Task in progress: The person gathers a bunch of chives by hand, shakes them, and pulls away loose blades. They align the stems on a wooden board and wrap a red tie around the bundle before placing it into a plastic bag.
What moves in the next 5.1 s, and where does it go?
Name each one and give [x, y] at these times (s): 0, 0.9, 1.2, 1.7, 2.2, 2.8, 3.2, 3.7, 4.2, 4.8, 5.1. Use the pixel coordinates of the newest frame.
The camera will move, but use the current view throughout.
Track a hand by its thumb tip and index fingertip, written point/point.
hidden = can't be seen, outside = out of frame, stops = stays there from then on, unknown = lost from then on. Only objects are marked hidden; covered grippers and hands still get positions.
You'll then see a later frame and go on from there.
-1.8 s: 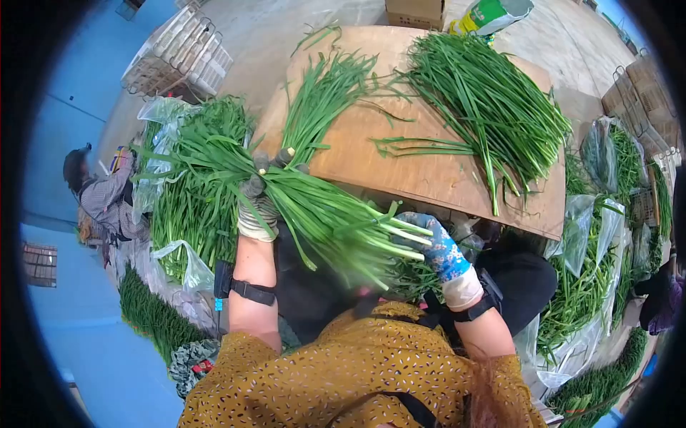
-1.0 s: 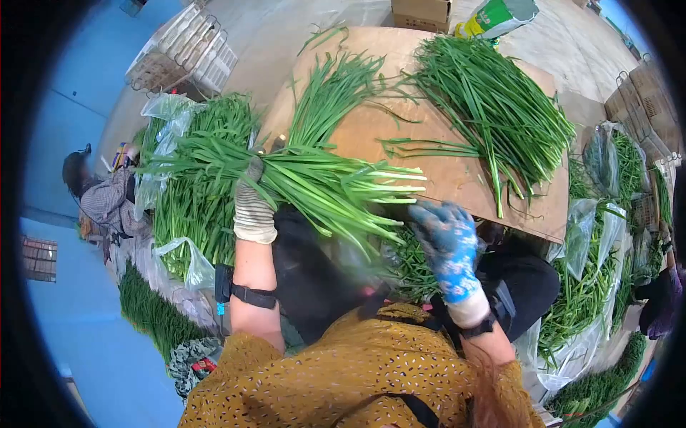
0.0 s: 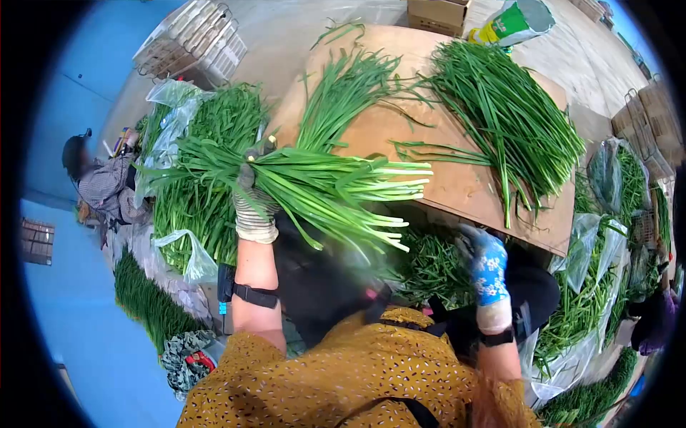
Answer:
large bunch of chives: [289, 180] [323, 179] [325, 183] [332, 183] [301, 183] [285, 184] [287, 180] [283, 176] [277, 158] [271, 170] [280, 174]
left hand: [245, 166]/[257, 156] [274, 156]/[294, 149] [280, 167]/[300, 158] [283, 160]/[301, 151] [258, 167]/[270, 160] [255, 172]/[261, 163] [268, 165]/[276, 157] [275, 163]/[284, 153] [287, 154]/[309, 139] [254, 167]/[268, 145] [267, 173]/[286, 151]
right hand: [460, 242]/[462, 227] [444, 226]/[451, 206] [430, 209]/[433, 204] [428, 226]/[424, 210] [474, 260]/[464, 254] [450, 254]/[442, 246] [479, 277]/[478, 265] [401, 202]/[400, 195] [379, 246]/[390, 224] [444, 241]/[452, 217] [409, 201]/[412, 186]

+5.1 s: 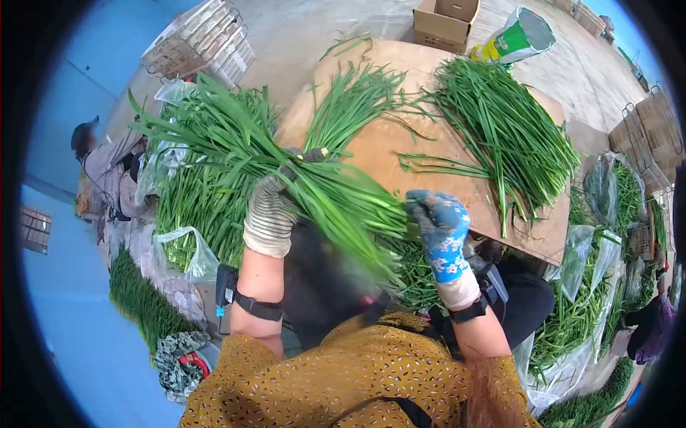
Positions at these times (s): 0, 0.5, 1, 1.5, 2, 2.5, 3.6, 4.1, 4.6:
large bunch of chives: [295, 175] [288, 172] [397, 145] [330, 150] [332, 139] [335, 142] [313, 143] [355, 135] [408, 129]
left hand: [284, 173]/[301, 154] [271, 162]/[284, 148] [380, 186]/[394, 157] [322, 118]/[328, 118] [320, 117]/[326, 119] [319, 117]/[331, 120] [273, 119]/[284, 116] [355, 111]/[363, 106] [410, 107]/[405, 105]
right hand: [413, 207]/[416, 193] [468, 265]/[483, 229] [396, 220]/[383, 203] [467, 208]/[470, 195] [426, 216]/[423, 199] [450, 198]/[454, 200] [465, 213]/[468, 209] [438, 206]/[400, 195] [413, 225]/[407, 216]

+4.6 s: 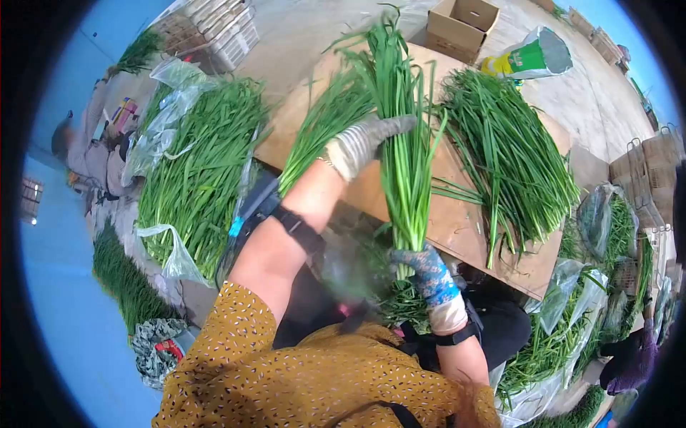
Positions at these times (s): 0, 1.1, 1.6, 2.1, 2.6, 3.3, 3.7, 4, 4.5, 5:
large bunch of chives: [403, 150] [431, 185] [406, 190] [398, 194] [404, 196] [410, 175] [423, 158] [379, 106] [346, 126] [352, 113]
left hand: [409, 127]/[404, 121] [360, 262]/[359, 254] [407, 260]/[422, 259] [404, 253]/[416, 253] [416, 249]/[428, 254] [419, 261]/[429, 257] [423, 247]/[428, 230] [300, 150]/[284, 144] [327, 178]/[300, 137] [333, 167]/[309, 123]
right hand: [395, 255]/[390, 243] [425, 283]/[421, 275] [388, 275]/[399, 267] [413, 266]/[415, 262] [427, 277]/[431, 272] [397, 280]/[435, 254] [407, 247]/[438, 213] [336, 189]/[362, 164] [299, 200]/[308, 187] [486, 253]/[497, 250]

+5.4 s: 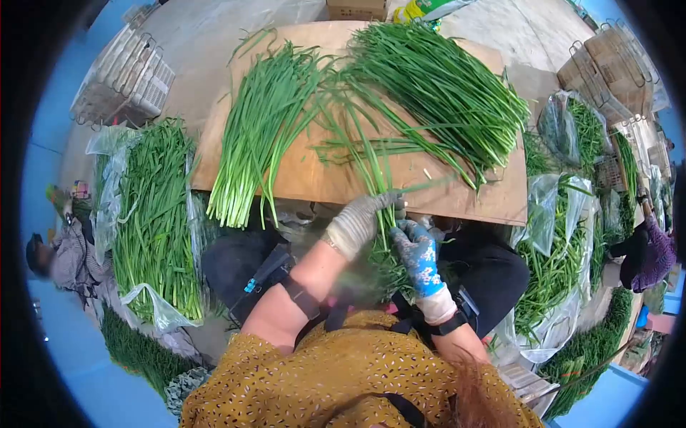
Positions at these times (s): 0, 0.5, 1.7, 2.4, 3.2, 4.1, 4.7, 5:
small bunch of chives: [367, 160] [363, 160] [387, 147] [365, 137] [330, 144] [365, 147] [360, 158] [340, 148]
left hand: [390, 195]/[396, 196] [400, 202]/[398, 208] [406, 194]/[405, 202] [404, 173]/[405, 175] [374, 166]/[361, 157] [401, 185]/[397, 195] [394, 201]/[386, 207] [376, 171]/[382, 174]
right hand: [394, 229]/[394, 226] [401, 227]/[404, 224] [406, 227]/[416, 224] [477, 172]/[480, 173] [482, 170]/[486, 166] [416, 208]/[426, 209] [417, 256]/[422, 251] [450, 206]/[457, 201]

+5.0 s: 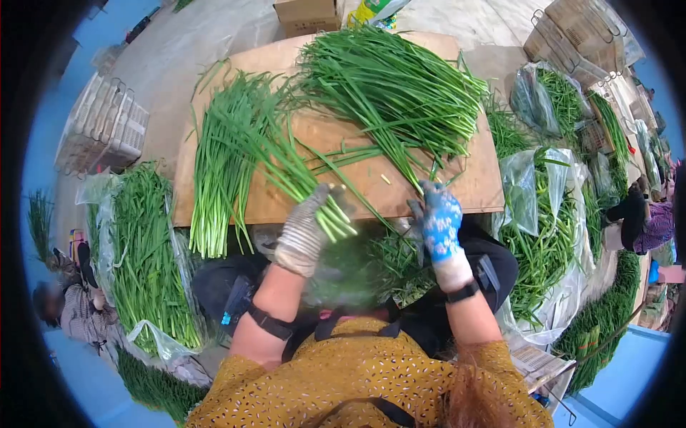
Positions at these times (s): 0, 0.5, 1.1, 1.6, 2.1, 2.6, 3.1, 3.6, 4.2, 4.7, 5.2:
small bunch of chives: [287, 171] [328, 168] [324, 167] [267, 137] [307, 161] [300, 173] [318, 169] [319, 170] [312, 187] [296, 184] [302, 193]
left hand: [324, 186]/[333, 188] [361, 210]/[365, 212] [352, 203]/[363, 200] [278, 170]/[297, 152] [340, 192]/[346, 188] [334, 208]/[339, 206] [357, 203]/[362, 206] [342, 202]/[348, 206] [341, 240]/[341, 238] [320, 231]/[329, 231] [327, 236]/[335, 235]
right hand: [412, 205]/[419, 200] [384, 223]/[383, 223] [389, 203]/[397, 193] [372, 265]/[371, 264] [407, 188]/[414, 179] [432, 206]/[436, 201] [383, 208]/[391, 203] [370, 249]/[374, 245] [392, 327]/[383, 320] [491, 299]/[491, 291] [442, 261]/[442, 247]

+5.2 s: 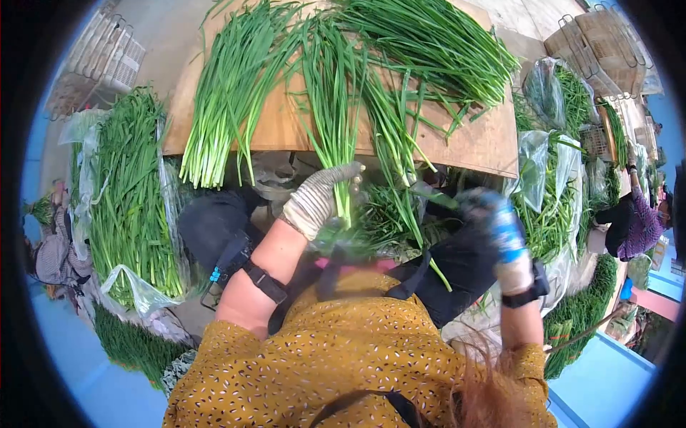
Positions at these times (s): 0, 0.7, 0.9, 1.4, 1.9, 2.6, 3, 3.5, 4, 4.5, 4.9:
small bunch of chives: [332, 116] [326, 111] [327, 109] [344, 103] [338, 100] [345, 104] [348, 107] [333, 106] [316, 98] [323, 106] [320, 113]
left hand: [354, 166]/[360, 167] [346, 154]/[350, 157] [345, 152]/[350, 156] [369, 161]/[380, 164] [357, 148]/[367, 151] [368, 156]/[369, 155] [374, 159]/[373, 157] [365, 155]/[370, 157] [339, 133]/[348, 126] [346, 153]/[353, 147] [348, 150]/[355, 146]
right hand: [470, 210]/[470, 197] [468, 291]/[470, 276] [556, 245]/[555, 229] [374, 179]/[373, 171] [418, 167]/[424, 159] [382, 183]/[390, 175] [389, 193]/[393, 195] [379, 183]/[374, 184] [418, 216]/[419, 219] [398, 233]/[398, 232] [438, 207]/[433, 207]

